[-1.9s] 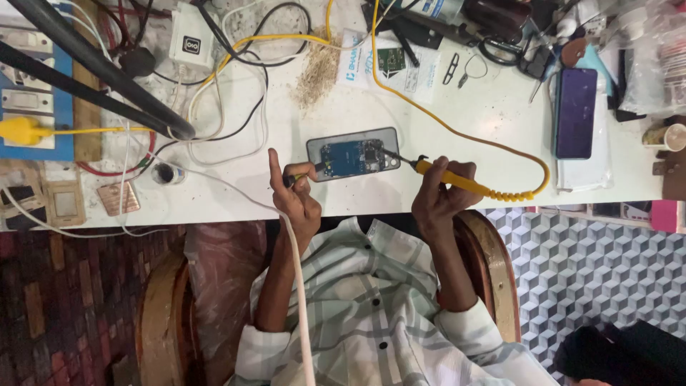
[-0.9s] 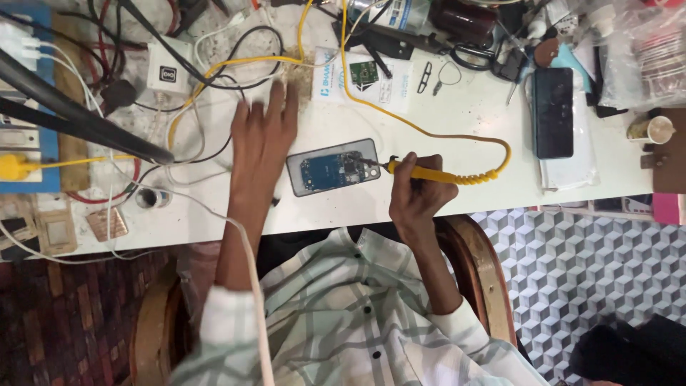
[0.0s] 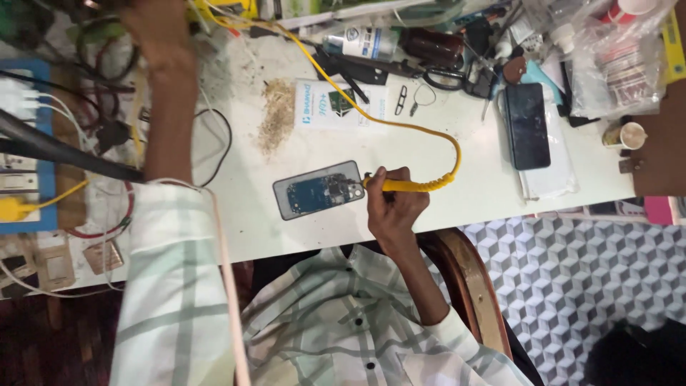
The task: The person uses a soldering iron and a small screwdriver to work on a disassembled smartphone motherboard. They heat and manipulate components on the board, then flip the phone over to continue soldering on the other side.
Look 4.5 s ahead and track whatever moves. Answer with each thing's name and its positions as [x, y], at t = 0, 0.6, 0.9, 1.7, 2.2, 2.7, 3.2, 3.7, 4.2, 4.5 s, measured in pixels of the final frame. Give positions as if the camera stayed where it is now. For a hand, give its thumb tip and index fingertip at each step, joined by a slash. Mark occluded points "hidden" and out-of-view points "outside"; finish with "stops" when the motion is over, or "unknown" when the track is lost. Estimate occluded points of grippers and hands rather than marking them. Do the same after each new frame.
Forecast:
yellow soldering iron: [388, 184] [389, 182] [389, 187] [388, 189] [389, 199] [391, 188] [390, 190] [388, 195] [409, 206] [414, 191]
black and green screwdriver: hidden [170, 223] [170, 223] [170, 223] [170, 223] [170, 223] [170, 223] [174, 218] [242, 233] [253, 228]
left hand: [168, 6]/[166, 6] [236, 73]/[232, 48] [254, 80]/[254, 79] [291, 127]/[273, 90] [305, 221]/[281, 182] [280, 226]/[284, 206] [289, 234]/[287, 219] [187, 247]/[171, 235] [239, 249]/[231, 247] [252, 236]/[257, 230]
right hand: [376, 174]/[378, 181] [380, 168]/[381, 181] [378, 171]/[381, 185] [380, 173]/[384, 188] [385, 191]/[387, 194] [386, 182]/[386, 177] [388, 181]/[386, 177] [386, 181]/[389, 195] [416, 193]/[414, 198] [427, 187]/[419, 189]

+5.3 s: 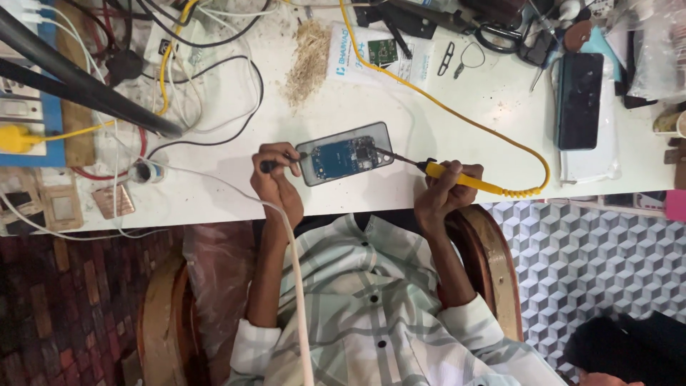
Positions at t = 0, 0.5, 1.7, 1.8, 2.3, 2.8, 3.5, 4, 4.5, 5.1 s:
yellow soldering iron: [445, 174] [444, 177] [447, 182] [446, 183] [449, 178] [451, 171] [448, 171] [438, 151] [423, 139] [423, 147]
black and green screwdriver: [285, 162] [301, 186] [270, 163] [268, 163] [264, 171] [283, 174] stops
left hand: [273, 162]/[283, 163] [293, 186]/[303, 185] [256, 162]/[268, 162] [258, 160]/[270, 160] [250, 169]/[265, 168] [275, 174]/[287, 169] [279, 172]/[289, 172] [277, 175]/[288, 175] [281, 173]/[293, 171] [282, 173]/[296, 167]
right hand: [459, 168]/[451, 171] [459, 169]/[450, 174] [463, 174]/[451, 176] [461, 176]/[450, 178] [469, 172]/[456, 171] [470, 163]/[456, 165] [462, 161]/[449, 171] [437, 143]/[436, 139] [411, 134]/[412, 130] [394, 136]/[403, 137]

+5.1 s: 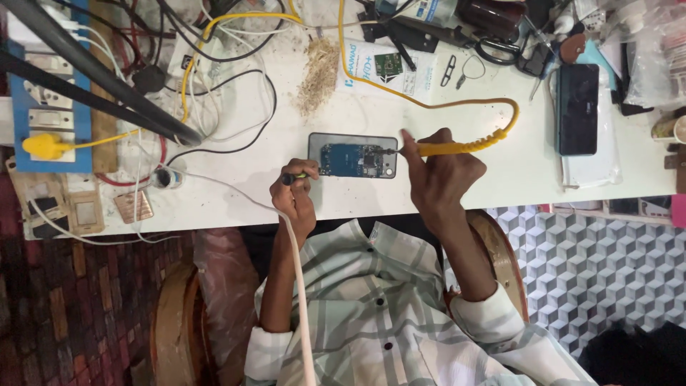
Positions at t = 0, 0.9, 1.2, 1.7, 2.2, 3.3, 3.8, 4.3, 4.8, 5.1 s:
yellow soldering iron: [434, 149] [469, 163] [474, 163] [470, 172] [464, 172] [455, 170] stops
left hand: [299, 175]/[311, 170] [297, 174]/[309, 169] [293, 172]/[307, 169] [293, 172]/[306, 173] [294, 182]/[304, 183] stops
right hand: [406, 139]/[415, 140] [487, 156]/[470, 155] [484, 156]/[474, 161] [481, 164]/[462, 168] [476, 164]/[462, 171] [464, 162]/[459, 172] [469, 158]/[458, 167] stops

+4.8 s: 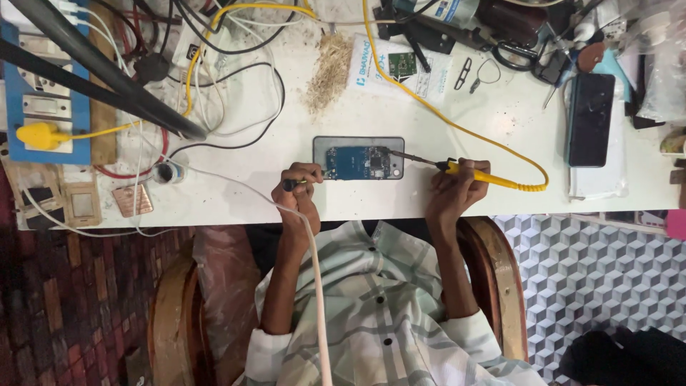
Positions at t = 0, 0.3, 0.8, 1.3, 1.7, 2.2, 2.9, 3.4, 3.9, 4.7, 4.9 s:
yellow soldering iron: [458, 170] [461, 173] [460, 172] [463, 175] [462, 174] [462, 177] [462, 177] [460, 180] [461, 181] [459, 182] [449, 193]
black and green screwdriver: [301, 182] [303, 184] [305, 183] [304, 185] [304, 182] [306, 181] [300, 180] [302, 181] [303, 180] [309, 180] [312, 191]
right hand: [470, 162]/[462, 168] [473, 162]/[465, 169] [470, 162]/[464, 169] [477, 167]/[466, 173] [475, 166]/[465, 173] [472, 168]/[466, 175] [470, 168]/[465, 175] [469, 170]/[463, 177] [472, 173]/[465, 179] [466, 174]/[461, 182] [447, 176]/[447, 186]

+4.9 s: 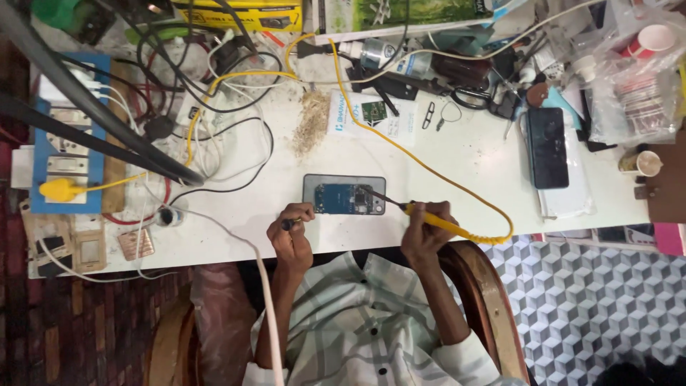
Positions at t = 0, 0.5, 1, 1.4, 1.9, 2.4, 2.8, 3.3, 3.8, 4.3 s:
yellow soldering iron: [423, 216] [418, 186] [402, 179] [409, 189] [432, 195] [432, 191] [429, 190] [433, 194] [436, 199] [438, 199]
black and green screwdriver: [297, 221] [301, 223] [304, 229] [311, 229] [301, 229] [300, 226] [298, 225] [290, 221] [269, 208] [269, 208]
left hand: [295, 215]/[304, 214] [300, 221]/[305, 219] [303, 222]/[307, 224] [308, 222]/[312, 223] [300, 226]/[306, 224] [300, 224]/[306, 219] [299, 223]/[303, 216] [290, 239]/[302, 225] [299, 236]/[294, 203] [330, 221]/[338, 201]
right hand: [420, 200]/[421, 209] [399, 182]/[397, 178] [380, 172]/[388, 184] [396, 175]/[399, 186] [438, 184]/[436, 192] [441, 181]/[433, 189] [439, 183]/[434, 190] [440, 182]/[436, 190] [446, 189]/[440, 195] [449, 191]/[443, 195]

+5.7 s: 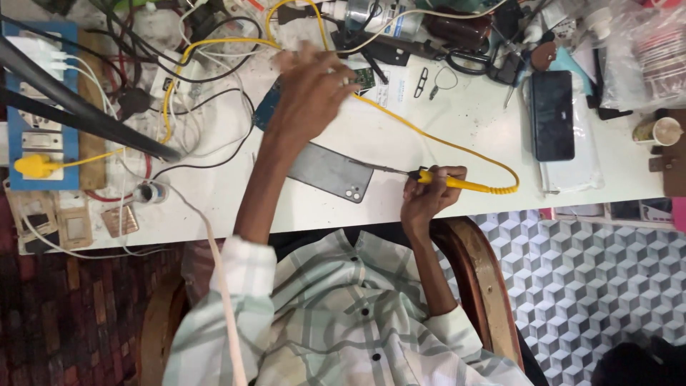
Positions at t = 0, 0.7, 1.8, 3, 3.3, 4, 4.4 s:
yellow soldering iron: [433, 178] [433, 177] [436, 169] [430, 169] [429, 172] [424, 168] [421, 169]
black and green screwdriver: [257, 186] [257, 186] [257, 186] [256, 194] [262, 195] [300, 173] [303, 176]
small green circuit board: [361, 79] [342, 167] [332, 164] [332, 169] stops
left hand: [347, 92]/[343, 74] [326, 169]/[330, 154] [341, 175]/[321, 159] [264, 214]/[251, 211] [262, 205]/[256, 200] [298, 169]/[299, 165] [303, 172]/[304, 168]
right hand: [445, 170]/[441, 175] [443, 167]/[438, 174] [454, 162]/[444, 169] [446, 160]/[439, 170] [440, 162]/[438, 171] [437, 156]/[427, 166] [433, 156]/[427, 167]

